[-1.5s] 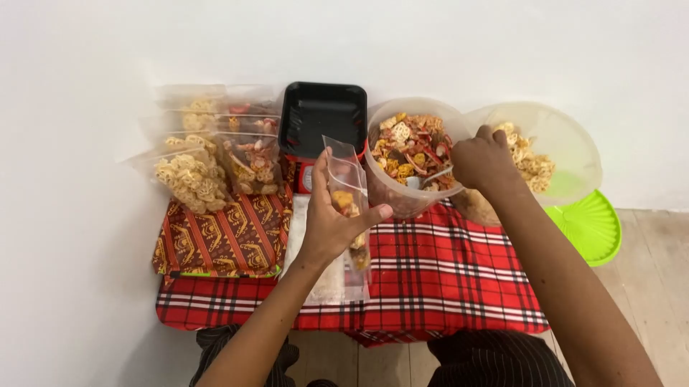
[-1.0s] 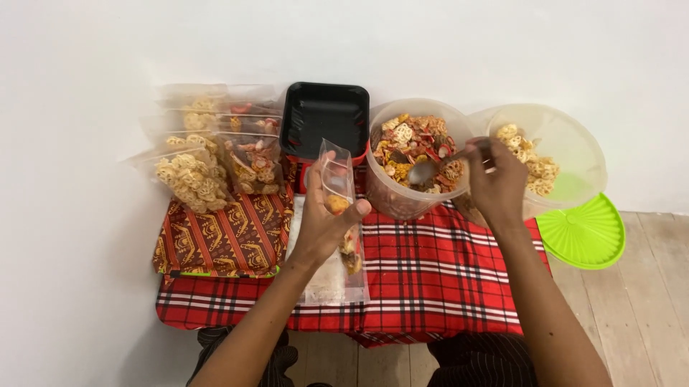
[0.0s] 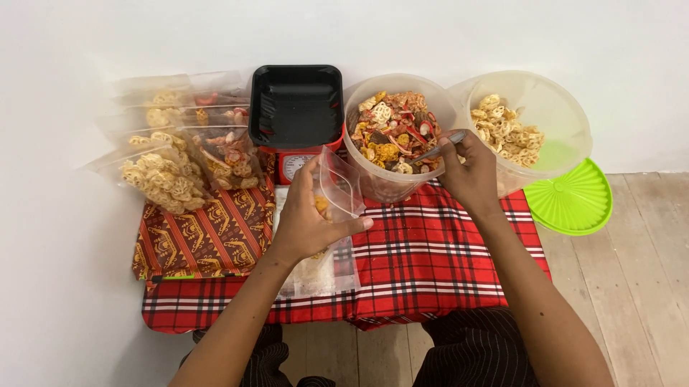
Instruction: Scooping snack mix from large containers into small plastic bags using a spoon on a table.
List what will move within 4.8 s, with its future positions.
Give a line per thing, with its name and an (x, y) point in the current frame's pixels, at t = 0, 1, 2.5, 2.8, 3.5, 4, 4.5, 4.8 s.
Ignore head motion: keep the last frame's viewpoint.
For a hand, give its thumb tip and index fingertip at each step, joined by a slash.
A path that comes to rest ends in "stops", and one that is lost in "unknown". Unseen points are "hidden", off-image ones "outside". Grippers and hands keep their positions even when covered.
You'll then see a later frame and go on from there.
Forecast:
clear zip bag of snack mix: (335, 200) (338, 201) (340, 202) (340, 203) (345, 206) (353, 205) (349, 204) (340, 199)
metal spoon: (431, 153) (429, 143) (435, 156) (438, 155) (445, 146) (404, 173) (393, 183) (445, 139)
left hand: (367, 234)/(321, 160) (372, 227)/(329, 164) (367, 226)/(326, 167) (370, 228)/(329, 167) (377, 227)/(337, 169) (386, 230)/(343, 169) (381, 224)/(338, 164) (368, 214)/(319, 156)
right hand: (447, 140)/(439, 139) (454, 134)/(448, 135) (453, 145)/(446, 136) (456, 146)/(454, 130) (474, 138)/(476, 123) (427, 166)/(424, 138) (405, 181)/(396, 169) (468, 132)/(463, 128)

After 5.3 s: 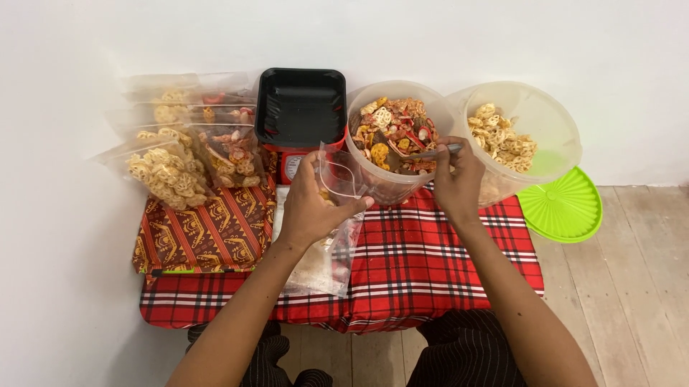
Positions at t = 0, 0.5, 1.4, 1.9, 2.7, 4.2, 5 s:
clear zip bag of snack mix: (338, 193) (335, 194) (344, 197) (351, 199) (349, 199) (375, 214) (369, 203)
metal spoon: (422, 155) (421, 154) (441, 147) (403, 168) (382, 174) (435, 146) (435, 146)
left hand: (365, 206)/(319, 153) (365, 210)/(319, 161) (373, 215)/(328, 165) (382, 218)/(336, 164) (382, 222)/(341, 162) (370, 187)/(364, 166) (366, 185)/(359, 167)
right hand: (443, 146)/(436, 142) (440, 145)/(434, 135) (467, 140)/(468, 129) (427, 159)/(423, 141) (403, 178)/(401, 169) (384, 186)/(376, 180) (367, 202)/(381, 160)

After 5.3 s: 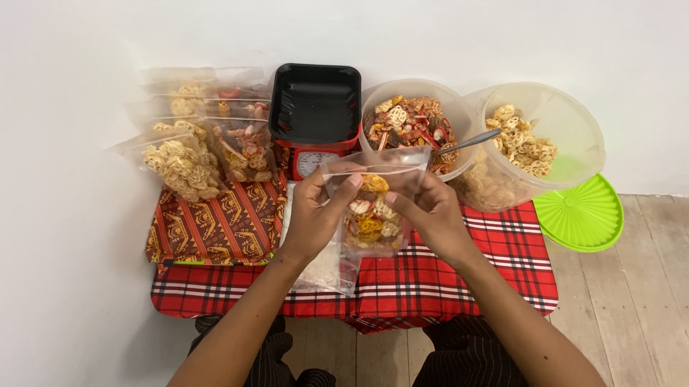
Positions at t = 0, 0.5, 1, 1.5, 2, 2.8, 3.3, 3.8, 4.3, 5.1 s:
clear zip bag of snack mix: (375, 202) (378, 213) (370, 213) (375, 219) (368, 211) (365, 206) (353, 197) (354, 198) (349, 188) (331, 199)
left hand: (363, 179)/(367, 168) (361, 182)/(372, 175) (331, 172)/(373, 156) (375, 203)/(372, 177) (361, 182)/(357, 173) (360, 180)/(354, 163) (345, 173)/(340, 156) (348, 176)/(341, 157) (399, 215)/(318, 152) (345, 183)/(311, 141)
right hand: (386, 203)/(388, 183) (388, 194)/(388, 180) (377, 205)/(380, 192) (377, 201)/(387, 191) (378, 215)/(377, 196) (349, 233)/(350, 197) (347, 254)/(342, 210) (347, 241)/(346, 208) (349, 228)/(335, 215) (457, 131)/(462, 127)

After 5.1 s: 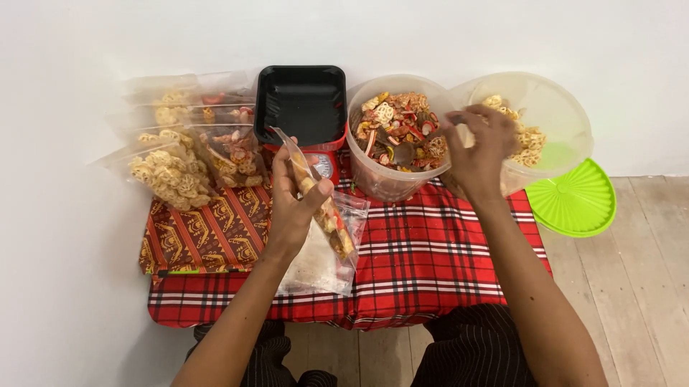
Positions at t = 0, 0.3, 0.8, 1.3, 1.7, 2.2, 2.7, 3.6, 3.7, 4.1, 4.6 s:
clear zip bag of snack mix: (320, 202) (310, 192) (313, 195) (316, 194) (314, 195) (319, 195) (322, 193) (350, 196) stops
metal spoon: (431, 139) (425, 147) (431, 154) (416, 158) (416, 155) (416, 161) (432, 152) (437, 147) (424, 154) (390, 182) (390, 180)
left hand: (332, 185)/(297, 144) (345, 194)/(298, 140) (347, 211)/(290, 148) (360, 210)/(299, 146) (359, 210)/(297, 145) (358, 210)/(297, 148) (358, 210)/(300, 149) (382, 215)/(331, 159) stops
right hand: (444, 125)/(448, 121) (444, 129)/(439, 132) (439, 140)/(435, 139) (420, 150)/(418, 148) (423, 144)/(421, 142) (426, 148)/(420, 150) (463, 136)/(456, 129) (480, 133)/(476, 121) (469, 139)/(463, 124) (418, 176)/(411, 169) (418, 180)/(413, 173)

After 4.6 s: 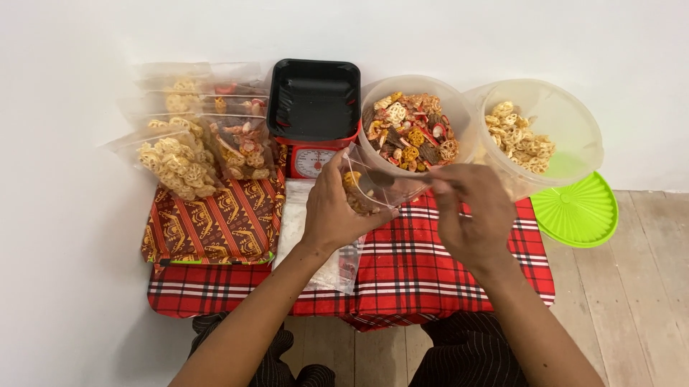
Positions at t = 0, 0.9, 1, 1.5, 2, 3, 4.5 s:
clear zip bag of snack mix: (364, 191) (357, 191) (350, 189) (342, 187) (346, 190) (368, 200) (380, 196)
metal spoon: (415, 177) (449, 143) (444, 147) (440, 156) (445, 153) (457, 153) (454, 153)
left hand: (392, 219)/(345, 151) (394, 215)/(342, 145) (383, 209)/(333, 145) (373, 207)/(319, 143) (374, 211)/(325, 150) (400, 227)/(355, 164) (410, 211)/(361, 164)
right hand: (435, 181)/(430, 173) (498, 155)/(492, 146) (471, 141)/(471, 138) (461, 142)/(454, 138) (478, 143)/(471, 135) (495, 145)/(492, 130) (403, 181)/(394, 160)

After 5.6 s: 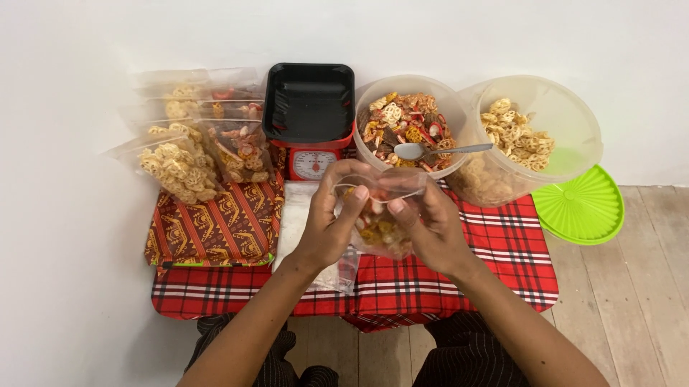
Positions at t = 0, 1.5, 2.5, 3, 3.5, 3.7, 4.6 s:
clear zip bag of snack mix: (380, 213) (378, 227) (381, 203) (381, 192) (381, 194) (380, 188) (370, 176)
left hand: (364, 189)/(370, 168) (376, 195)/(377, 191) (384, 235)/(379, 221) (378, 257)/(387, 218) (387, 245)/(394, 218) (384, 247)/(392, 215) (373, 228)/(384, 214)
right hand: (390, 199)/(380, 182) (385, 192)/(386, 186) (388, 203)/(396, 176) (378, 186)/(379, 170) (363, 220)/(371, 178) (369, 216)/(378, 169) (382, 240)/(368, 186)

